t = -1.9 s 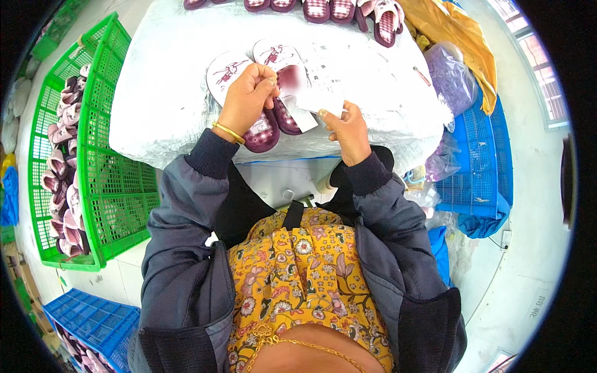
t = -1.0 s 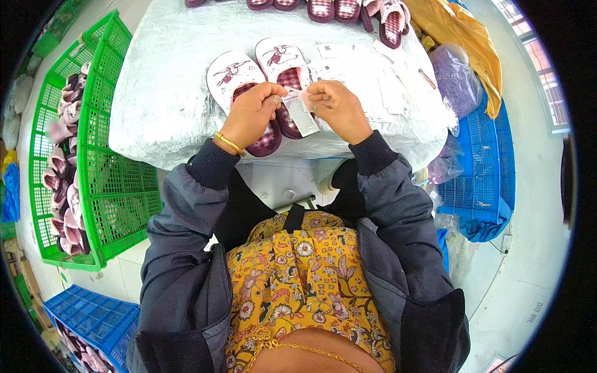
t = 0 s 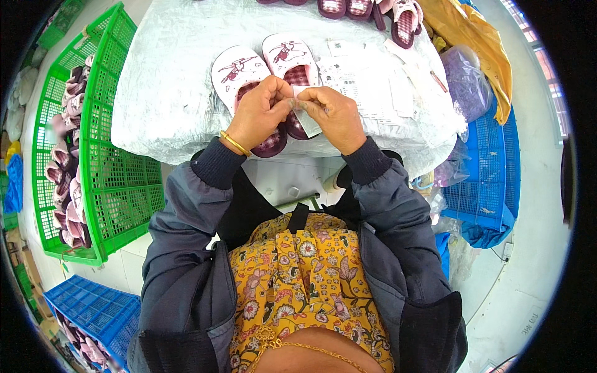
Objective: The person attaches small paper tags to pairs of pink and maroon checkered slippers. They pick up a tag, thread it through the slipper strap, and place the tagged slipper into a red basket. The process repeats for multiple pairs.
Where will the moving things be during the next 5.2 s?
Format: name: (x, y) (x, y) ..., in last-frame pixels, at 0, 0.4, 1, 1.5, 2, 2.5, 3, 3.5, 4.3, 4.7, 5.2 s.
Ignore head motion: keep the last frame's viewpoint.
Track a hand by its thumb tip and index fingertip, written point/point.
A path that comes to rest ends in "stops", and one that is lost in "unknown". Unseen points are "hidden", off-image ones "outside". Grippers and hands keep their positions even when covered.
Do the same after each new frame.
pair of pink and maroon checkered slippers: (268, 88) (268, 88) (268, 88) (268, 88) (266, 92) outside outside outside outside stops
left hand: (291, 103)/(289, 98) (290, 104)/(289, 97) (289, 104)/(288, 99) (242, 94)/(240, 88) (212, 91)/(210, 90) (211, 94)/(208, 91) (220, 102)/(219, 100) (223, 107)/(219, 103) (236, 98)/(217, 76) (239, 96)/(222, 72) (295, 99)/(289, 71)
right hand: (304, 104)/(304, 97) (304, 105)/(304, 98) (302, 109)/(301, 103) (307, 100)/(310, 92) (269, 82)/(275, 59) outside outside outside (362, 150)/(335, 101) (420, 79)/(417, 86) (407, 78)/(416, 75)

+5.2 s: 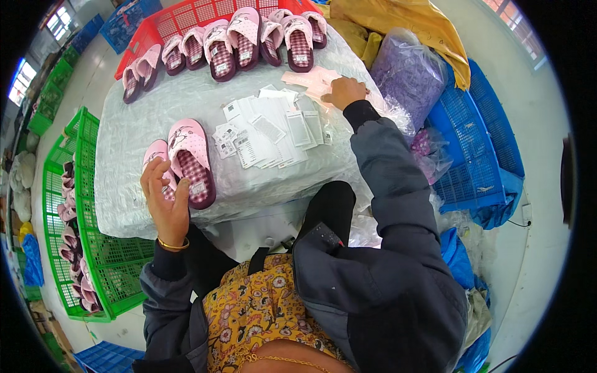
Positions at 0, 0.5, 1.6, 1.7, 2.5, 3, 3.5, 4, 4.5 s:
pale pink paper tag: (322, 92) (276, 118) (373, 138) (368, 140) (358, 167) (355, 172) (340, 191) (326, 196) (291, 205)
thin clear tag string: hidden hidden (346, 165) (328, 189) (352, 210) (350, 216) (340, 221) (321, 220) (303, 199)
left hand: (184, 182)/(169, 164) (263, 125)/(262, 120) (355, 131)/(356, 136) (354, 134)/(355, 140) (345, 174)/(346, 169) (342, 182)/(346, 173) (324, 196)/(328, 196) (294, 199)/(297, 198) (260, 174)/(257, 164)
right hand: (325, 99)/(336, 90) (289, 134)/(294, 108) (342, 178)/(340, 175) (332, 196)/(329, 192) (348, 178)/(360, 160) (347, 179)/(351, 167) (334, 198)/(336, 189) (318, 204)/(325, 190) (299, 193)/(298, 184)

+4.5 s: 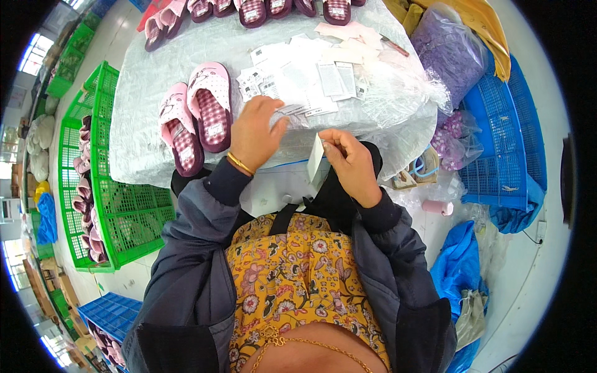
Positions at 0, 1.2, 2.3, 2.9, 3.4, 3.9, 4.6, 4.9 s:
pale pink paper tag: (315, 159) (337, 196) hidden (311, 200) hidden hidden hidden hidden
thin clear tag string: (328, 154) (330, 171) (308, 149) (302, 168) (304, 170) (302, 168) (299, 163) (296, 171)
long white barcode label: (280, 105) (278, 99) (294, 134) (280, 153) (285, 166) (282, 160) (294, 157) (280, 181)
left hand: (285, 121)/(283, 110) (282, 110)/(275, 92) (284, 175)/(285, 162) (280, 155)/(281, 150) (284, 152)/(281, 144) (280, 149)/(281, 147) (284, 162)/(285, 156) (284, 160)/(288, 162)
right hand: (325, 146)/(325, 136) (313, 142)/(313, 136) (300, 132)/(300, 129) (301, 146)/(301, 139) (302, 154)/(304, 147) (299, 157)/(303, 141) (297, 159)/(298, 149) (294, 167)/(294, 157)

